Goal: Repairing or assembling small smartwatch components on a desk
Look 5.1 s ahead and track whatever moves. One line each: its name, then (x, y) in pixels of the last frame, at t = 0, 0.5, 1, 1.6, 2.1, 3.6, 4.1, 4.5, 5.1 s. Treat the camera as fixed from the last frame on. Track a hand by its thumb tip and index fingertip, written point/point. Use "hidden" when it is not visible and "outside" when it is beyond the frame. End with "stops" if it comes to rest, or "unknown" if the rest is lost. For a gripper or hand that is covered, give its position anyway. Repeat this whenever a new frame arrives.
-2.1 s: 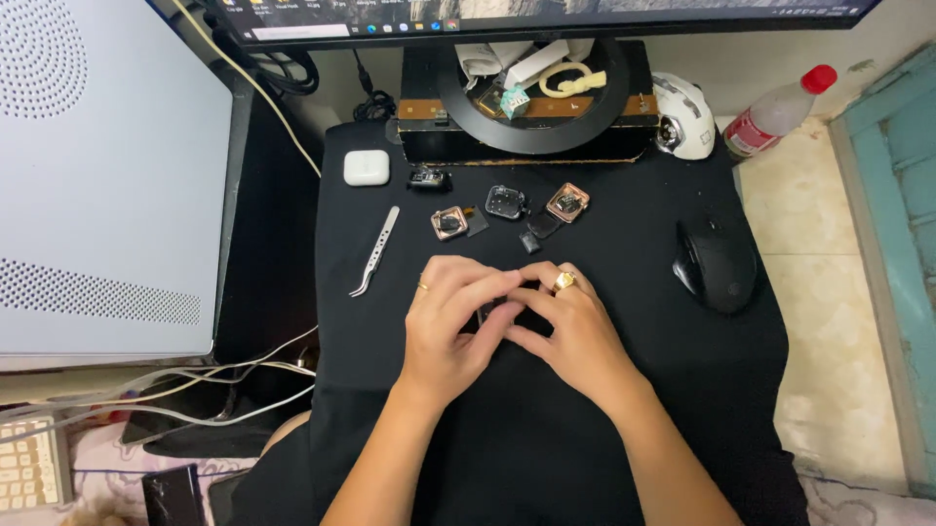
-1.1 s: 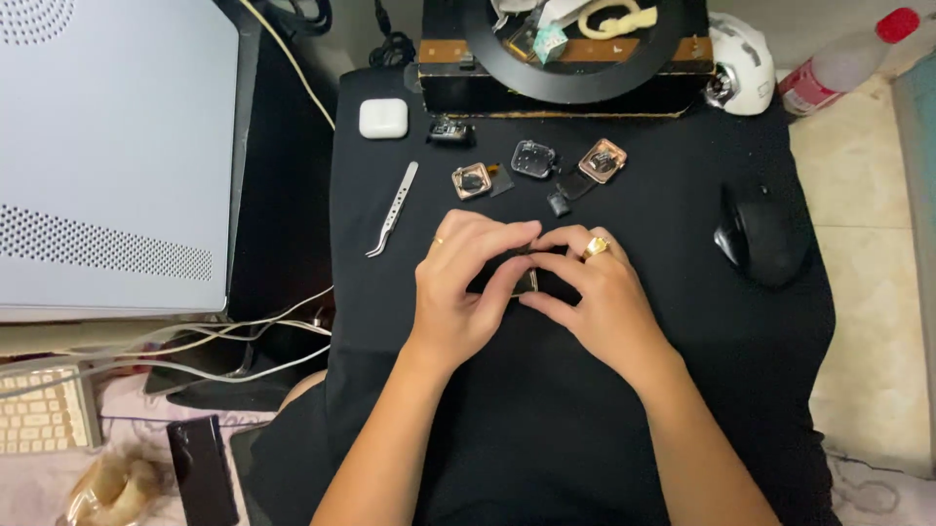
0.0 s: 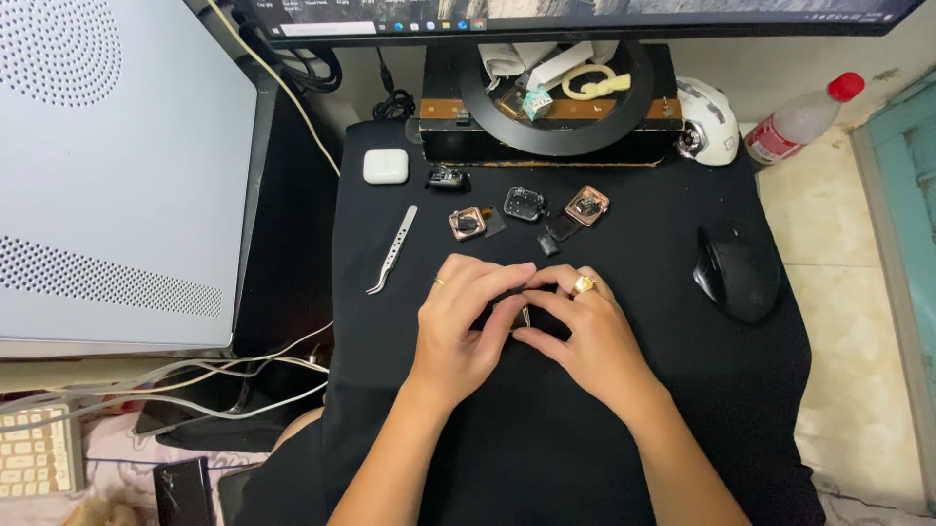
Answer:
black precision screwdriver: hidden hidden hidden hidden (384, 243) (491, 275) stops
left hand: (521, 291)/(531, 267) (520, 291)/(534, 270) (527, 296)/(532, 272) (521, 296)/(529, 274) (378, 238)/(345, 208) (479, 270)/(457, 233) (477, 270)/(453, 231) (479, 272)/(460, 235) (482, 275)/(463, 238)
right hand: (517, 331)/(521, 301) (519, 330)/(521, 301) (516, 330)/(520, 301) (519, 335)/(518, 300) (515, 327)/(516, 301) (529, 308)/(533, 307) (531, 305)/(539, 310) stops

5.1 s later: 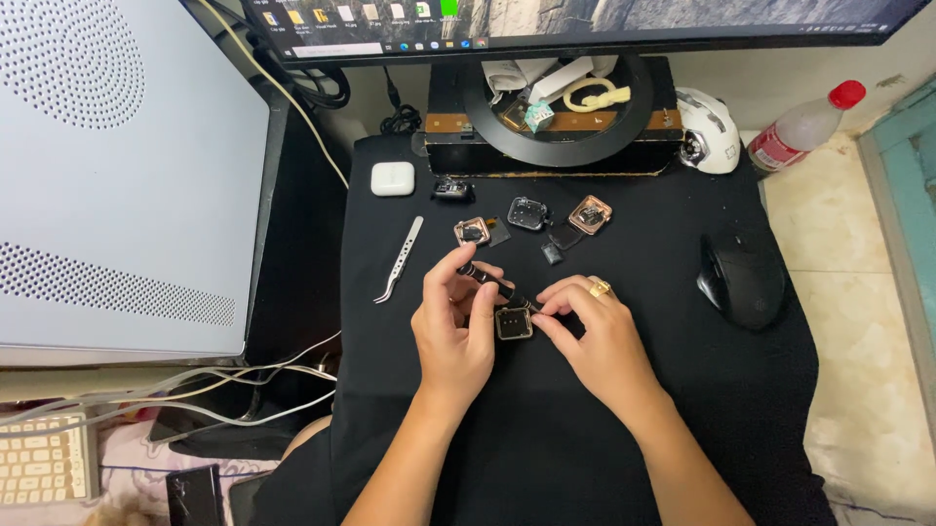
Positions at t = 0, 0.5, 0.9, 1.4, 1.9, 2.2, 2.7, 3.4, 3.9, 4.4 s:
black precision screwdriver: (499, 286) (503, 293) (487, 287) (505, 288) (512, 290) (519, 290) (536, 292) hidden hidden hidden
left hand: (488, 283)/(469, 248) (494, 290)/(479, 255) (490, 285)/(472, 255) (511, 293)/(504, 262) (517, 294)/(513, 264) (518, 296)/(521, 268) (536, 293)/(551, 267) (530, 293)/(538, 274) (538, 300)/(542, 280) (537, 299)/(546, 280)
right hand: (536, 315)/(546, 317) (532, 321)/(540, 308) (519, 342)/(523, 306) (519, 339)/(523, 309) (520, 338)/(524, 309) (520, 338)/(525, 309) (524, 340)/(530, 312) stops

